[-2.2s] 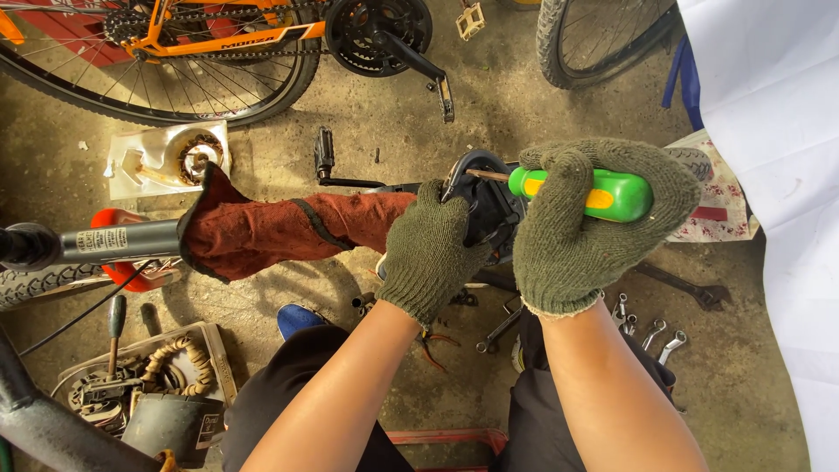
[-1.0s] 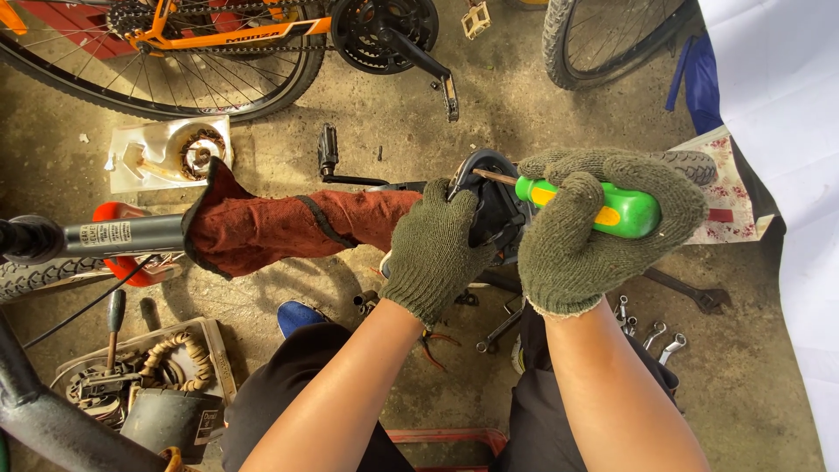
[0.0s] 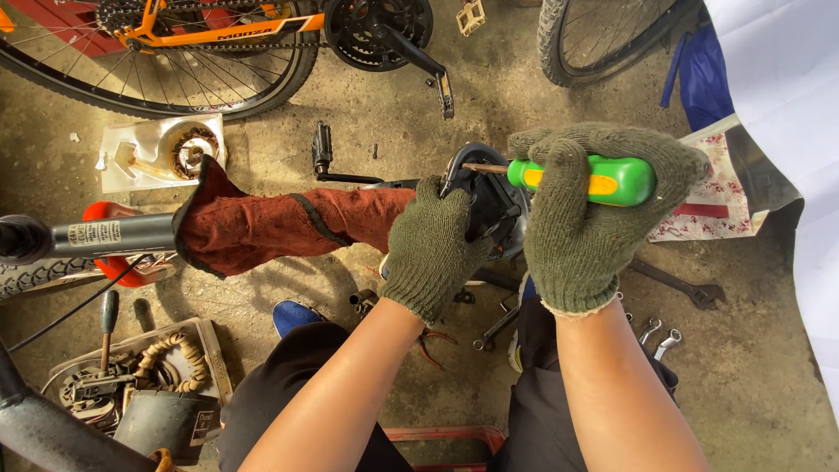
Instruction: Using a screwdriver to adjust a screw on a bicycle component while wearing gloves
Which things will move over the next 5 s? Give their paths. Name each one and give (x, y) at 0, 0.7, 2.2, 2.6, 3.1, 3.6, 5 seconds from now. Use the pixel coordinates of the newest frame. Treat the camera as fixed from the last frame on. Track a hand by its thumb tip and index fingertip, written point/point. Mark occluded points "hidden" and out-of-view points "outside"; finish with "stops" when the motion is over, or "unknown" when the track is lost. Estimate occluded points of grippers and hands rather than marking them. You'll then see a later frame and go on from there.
green and yellow screwdriver: (564, 177) (549, 177) (543, 181) (562, 159) (570, 161) (563, 169) (583, 158)
right hand: (570, 144)/(585, 147) (507, 161)/(650, 89) (509, 191)/(580, 126) (546, 157)/(631, 108) (555, 153)/(642, 109) (545, 163)/(639, 107) (582, 138)/(684, 90)

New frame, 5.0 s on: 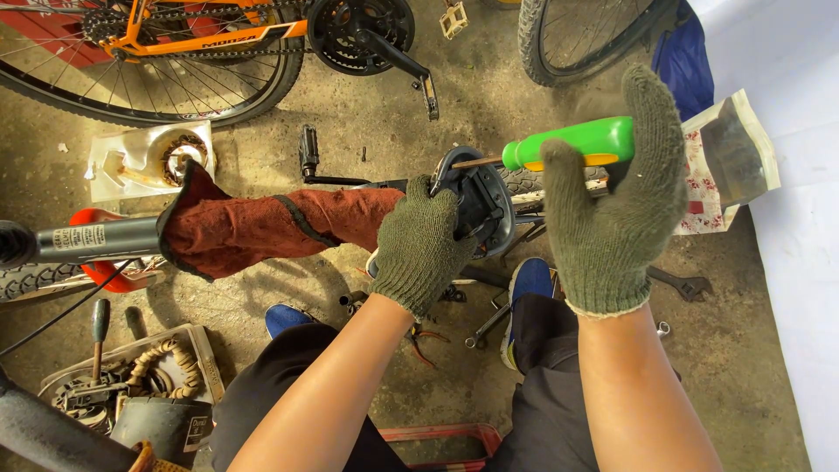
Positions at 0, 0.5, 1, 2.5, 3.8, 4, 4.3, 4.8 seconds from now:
green and yellow screwdriver: (551, 148) (548, 150) (552, 149) (556, 144) (557, 150) (573, 146) (558, 145) (546, 145)
right hand: (550, 129)/(639, 79) (550, 131)/(636, 79) (557, 126)/(648, 79) (561, 127)/(671, 75) (550, 124)/(644, 79) (597, 132)/(669, 69) (555, 126)/(669, 60) (535, 131)/(660, 65)

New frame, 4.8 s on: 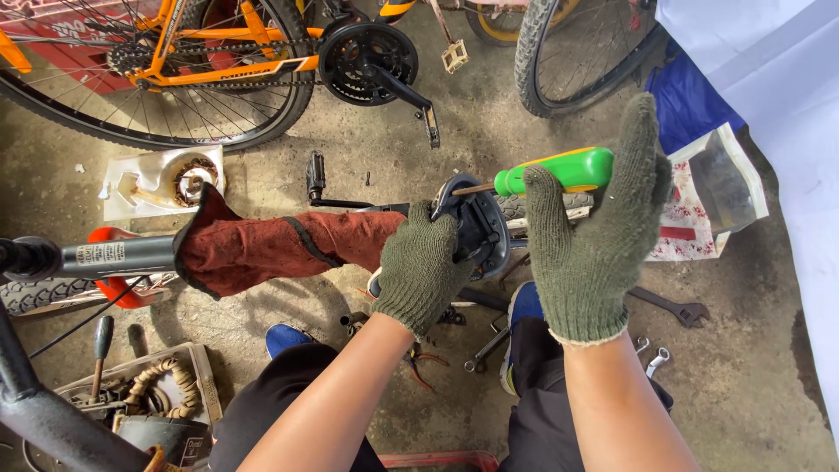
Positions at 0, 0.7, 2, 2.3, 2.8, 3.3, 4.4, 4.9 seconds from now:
right hand: (530, 161)/(639, 108) (533, 167)/(611, 130) (550, 185)/(612, 131) (542, 163)/(635, 114) (541, 163)/(650, 115) (555, 167)/(641, 111) (553, 194)/(626, 130) (561, 190)/(605, 144)

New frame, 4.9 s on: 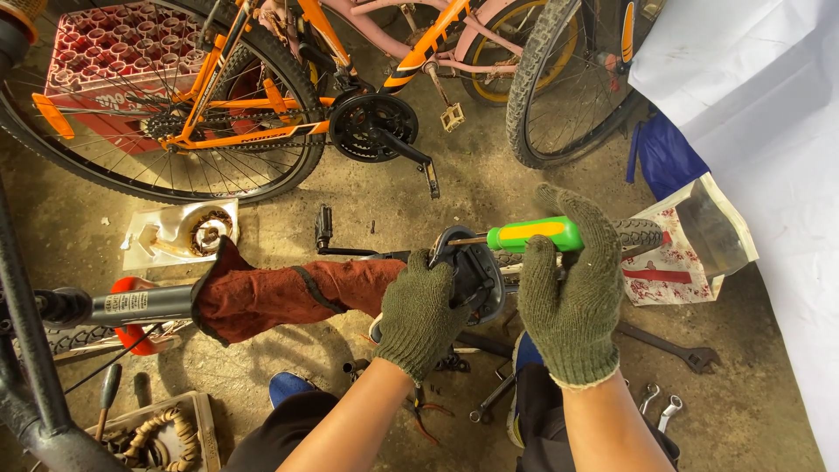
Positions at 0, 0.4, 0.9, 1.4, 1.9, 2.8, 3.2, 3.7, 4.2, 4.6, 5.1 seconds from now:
right hand: (540, 240)/(573, 201) (535, 239)/(590, 187) (522, 228)/(613, 179) (530, 225)/(593, 186) (514, 238)/(581, 193) (520, 234)/(599, 186) (510, 246)/(561, 197) (504, 232)/(566, 207) (520, 243)/(568, 195) (534, 235)/(600, 185) (526, 239)/(584, 188)

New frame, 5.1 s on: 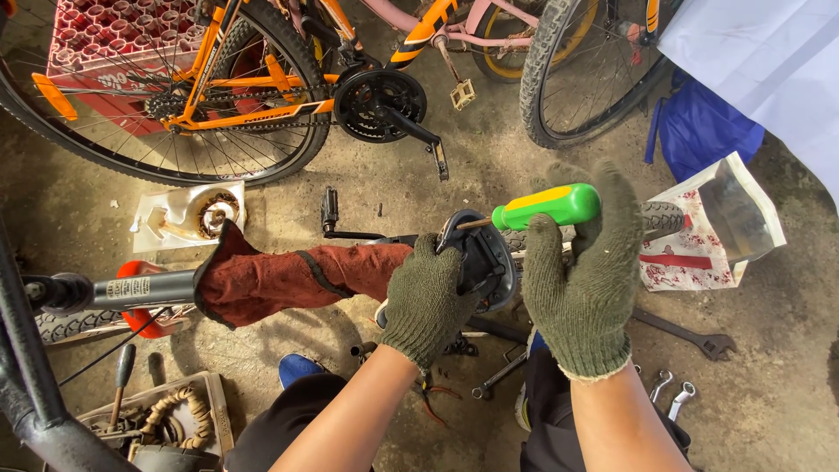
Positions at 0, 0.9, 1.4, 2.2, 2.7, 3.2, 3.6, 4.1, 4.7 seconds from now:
right hand: (539, 223)/(604, 167) (528, 221)/(603, 172) (537, 224)/(588, 178) (543, 210)/(632, 159) (557, 199)/(634, 157) (553, 211)/(598, 166) (525, 221)/(566, 178) (556, 213)/(616, 164) (570, 214)/(612, 185)

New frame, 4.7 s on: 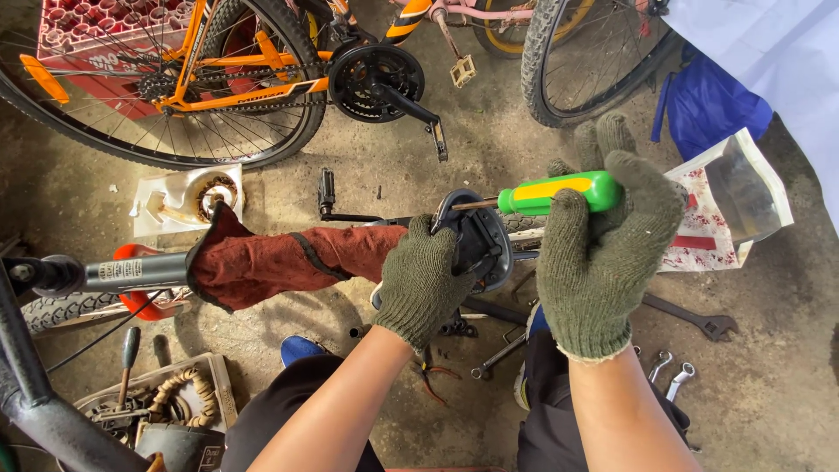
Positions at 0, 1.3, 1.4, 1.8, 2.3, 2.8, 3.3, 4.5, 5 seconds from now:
green and yellow screwdriver: (543, 197) (529, 181) (528, 180) (522, 193) (531, 197) (530, 196) (537, 200) (541, 186) (529, 190)
right hand: (572, 194)/(616, 162) (528, 170)/(598, 123) (523, 171)/(602, 116) (545, 199)/(583, 147) (565, 205)/(608, 153) (570, 204)/(605, 156) (582, 200)/(615, 160) (572, 189)/(624, 145) (556, 192)/(608, 143)

